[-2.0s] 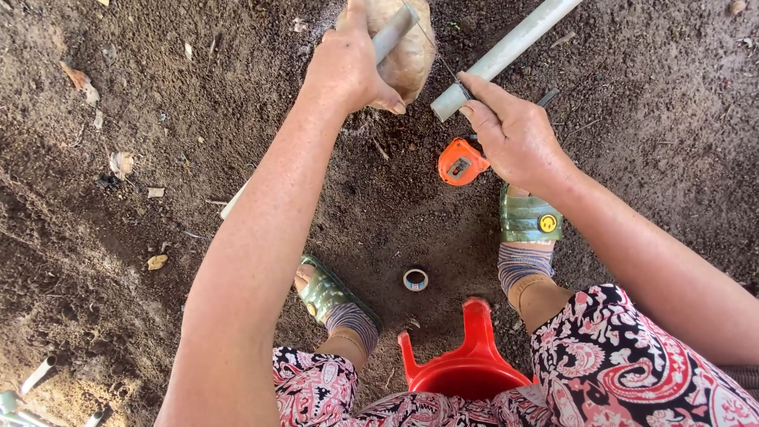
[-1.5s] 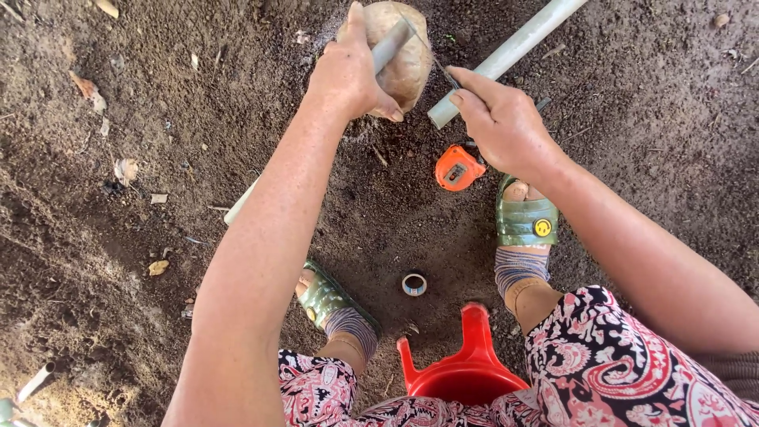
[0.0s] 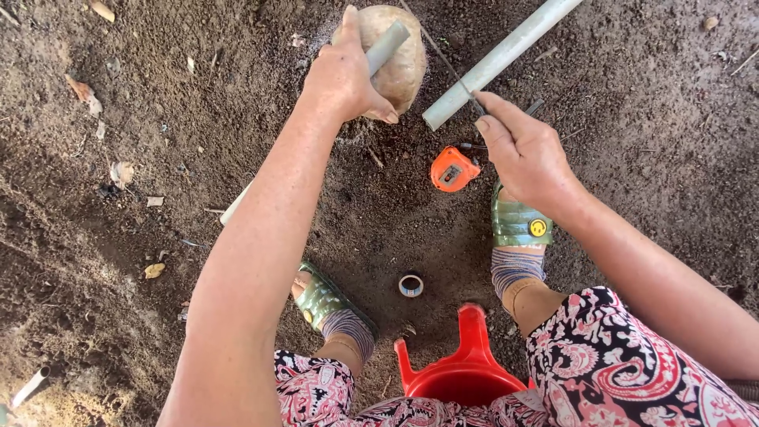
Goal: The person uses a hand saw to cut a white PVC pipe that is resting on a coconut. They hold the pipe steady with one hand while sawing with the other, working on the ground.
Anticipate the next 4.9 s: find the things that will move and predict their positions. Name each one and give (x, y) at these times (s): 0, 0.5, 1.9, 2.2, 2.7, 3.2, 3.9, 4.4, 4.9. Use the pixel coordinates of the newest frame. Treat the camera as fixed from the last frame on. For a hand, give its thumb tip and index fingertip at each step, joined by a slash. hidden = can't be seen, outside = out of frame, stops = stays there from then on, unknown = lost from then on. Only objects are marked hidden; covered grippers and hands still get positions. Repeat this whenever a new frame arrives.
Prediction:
thin hand saw with dark handle: (461, 83) (449, 89) (442, 79) (445, 82) (447, 88) (445, 85) (442, 74) (444, 82) (445, 83)
left hand: (402, 123)/(346, 7) (400, 123)/(347, 8) (400, 118)/(344, 8) (398, 118)/(351, 15) (399, 119)/(347, 8) (398, 122)/(389, 16) (394, 122)/(390, 17) (394, 121)/(354, 22) (393, 119)/(354, 28)
right hand: (484, 122)/(477, 94) (468, 124)/(461, 94) (460, 113)/(455, 83) (464, 116)/(459, 85) (465, 122)/(458, 91) (464, 119)/(459, 86) (460, 104)/(455, 75) (463, 119)/(459, 85) (464, 121)/(461, 86)

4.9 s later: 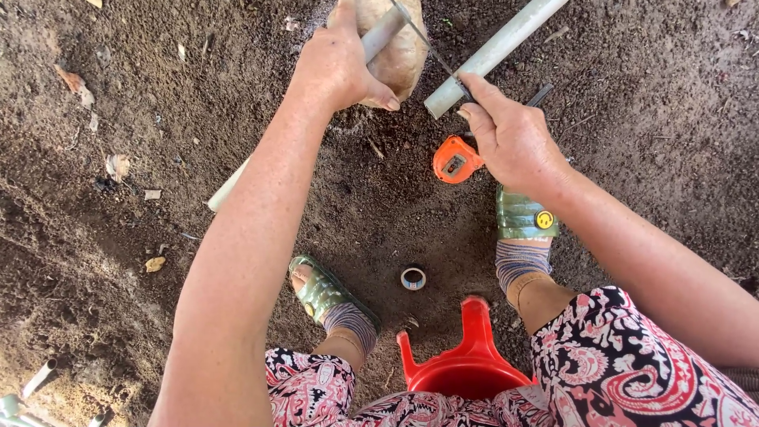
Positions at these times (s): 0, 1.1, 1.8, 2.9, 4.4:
short white PVC pipe: (377, 37) (378, 38) (375, 40) (381, 34) (321, 119)
left hand: (393, 108)/(351, 11) (398, 110)/(355, 16) (399, 111)/(354, 32) (395, 105)/outside (383, 42)/(362, 23)
right hand: (468, 110)/(465, 72) (470, 119)/(470, 81) (471, 126)/(472, 87) (464, 118)/(460, 82) (476, 133)/(470, 96)

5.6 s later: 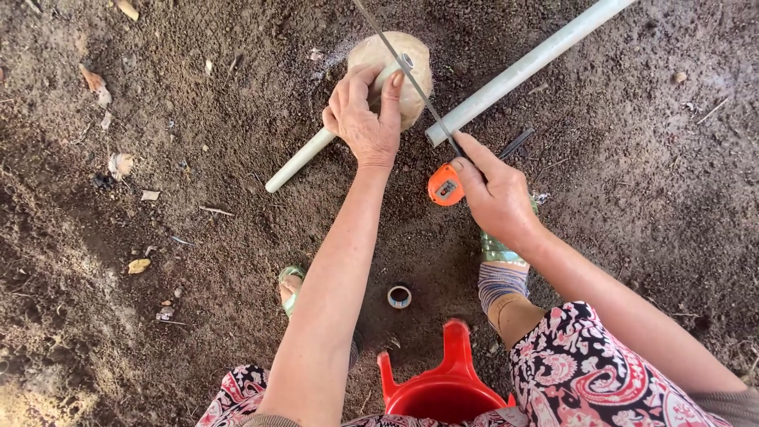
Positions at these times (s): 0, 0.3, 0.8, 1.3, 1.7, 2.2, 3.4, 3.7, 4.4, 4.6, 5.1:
short white PVC pipe: (326, 135) (326, 137) (325, 134) (322, 133) (315, 129) (317, 129) (319, 160) (307, 142) (330, 123) (323, 124) (323, 124)
thin hand saw with dark handle: (435, 115) (429, 109) (430, 109) (432, 105) (436, 98) (443, 119) outside (448, 52) (444, 113) (433, 97) (429, 87)
left hand: (397, 79)/(382, 73) (397, 79)/(385, 74) (406, 77)/(381, 76) (404, 73)/(386, 69) (409, 72)/(394, 63) (405, 71)/(391, 60) (379, 107)/(369, 90) (383, 90)/(379, 73) (429, 81)/(422, 75) (418, 81)/(415, 76) (416, 76)/(411, 76)
right hand: (459, 165)/(458, 132) (455, 162)/(452, 130) (453, 159)/(451, 128) (452, 151)/(452, 120) (454, 138)/(451, 110) (466, 157)/(456, 133) (667, 17)/outside (494, 106)/(477, 71) (461, 170)/(467, 146) (448, 146)/(457, 123) (444, 136)/(453, 112)

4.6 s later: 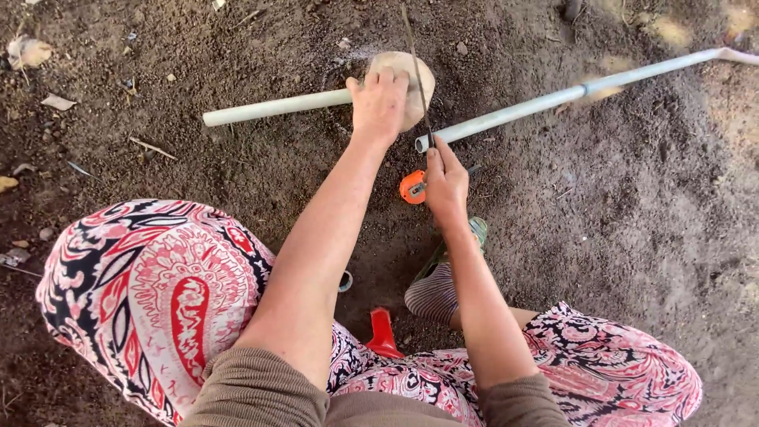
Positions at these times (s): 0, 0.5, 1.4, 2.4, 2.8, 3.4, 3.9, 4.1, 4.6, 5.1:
short white PVC pipe: (308, 102) (308, 102) (304, 98) (299, 98) (299, 98) (293, 94) stops
thin hand saw with dark handle: (425, 109) (423, 100) (421, 96) (418, 93) (422, 114) (417, 92) (416, 91) (420, 116) stops
left hand: (408, 93)/(404, 88) (408, 88)/(401, 87) (396, 90)/(401, 83) (395, 89)/(397, 80) (405, 91)/(399, 82) (404, 83)/(397, 80) (392, 90)/(394, 76) (393, 89)/(395, 76) (408, 81)/(395, 82) (404, 80)/(393, 79)
right hand: (430, 153)/(435, 137) (428, 144)/(434, 127) (427, 143)/(432, 124) (422, 137)/(426, 118) (427, 159)/(436, 142) (425, 137)/(428, 118) (421, 135)/(425, 117) (427, 164)/(429, 145) (424, 164)/(429, 145) (425, 171)/(428, 150)

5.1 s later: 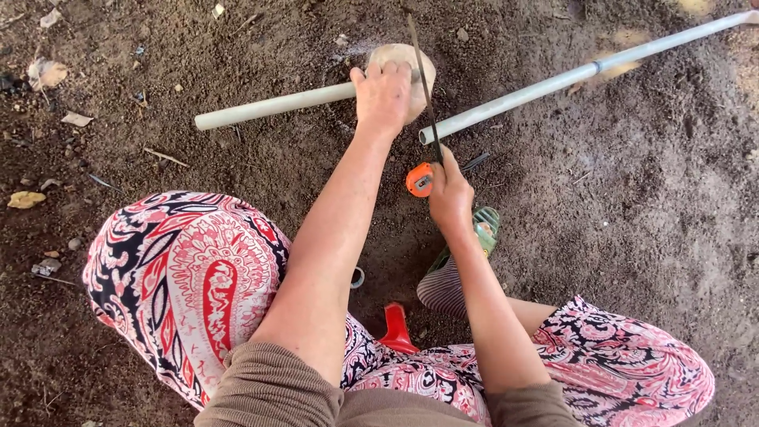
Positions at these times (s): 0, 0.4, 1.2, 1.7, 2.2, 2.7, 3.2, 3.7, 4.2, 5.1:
thin hand saw with dark handle: (432, 116) (428, 99) (426, 97) (428, 93) (427, 95) (427, 88) (428, 89) (426, 86) (432, 89) (433, 92)
right hand: (437, 167)/(440, 148) (431, 145)/(438, 127) (432, 139)/(431, 123) (434, 132)/(431, 119) (433, 137)/(429, 124) (433, 131)/(430, 115) (432, 129)/(431, 115) (430, 128)/(427, 115) (439, 137)/(437, 123) (444, 143)/(447, 126)

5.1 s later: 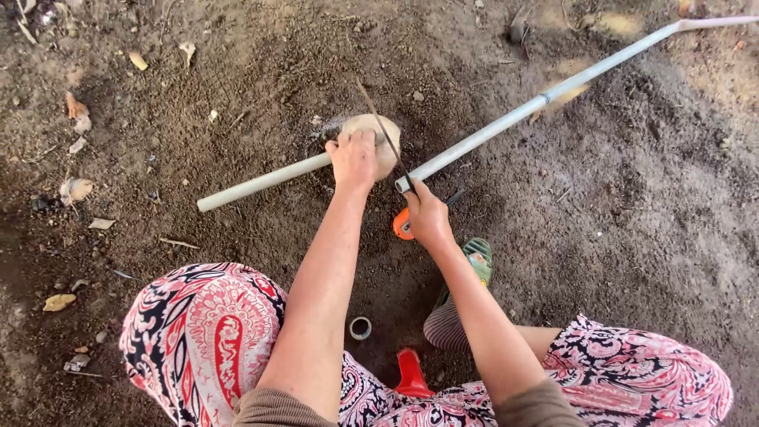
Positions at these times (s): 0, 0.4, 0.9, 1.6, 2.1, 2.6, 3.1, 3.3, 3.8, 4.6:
short white PVC pipe: (292, 171) (298, 170) (307, 178) (313, 172) (305, 174) stops
thin hand saw with dark handle: (396, 154) (408, 170) (404, 175) (409, 178) (394, 156) (394, 149) (393, 150) (403, 173) (403, 176) (396, 151)
left hand: (372, 145)/(373, 146) (377, 150)/(378, 150) (375, 156)/(371, 146) (390, 144)/(380, 146) stops
right hand: (412, 194)/(414, 179) (424, 210)/(424, 195) (403, 188)/(405, 178) (422, 210)/(422, 195) (405, 183)/(404, 170) (406, 176)/(405, 165) (405, 175)/(402, 165) (418, 205)/(417, 193) (418, 208)/(416, 195) (407, 178)/(406, 167)

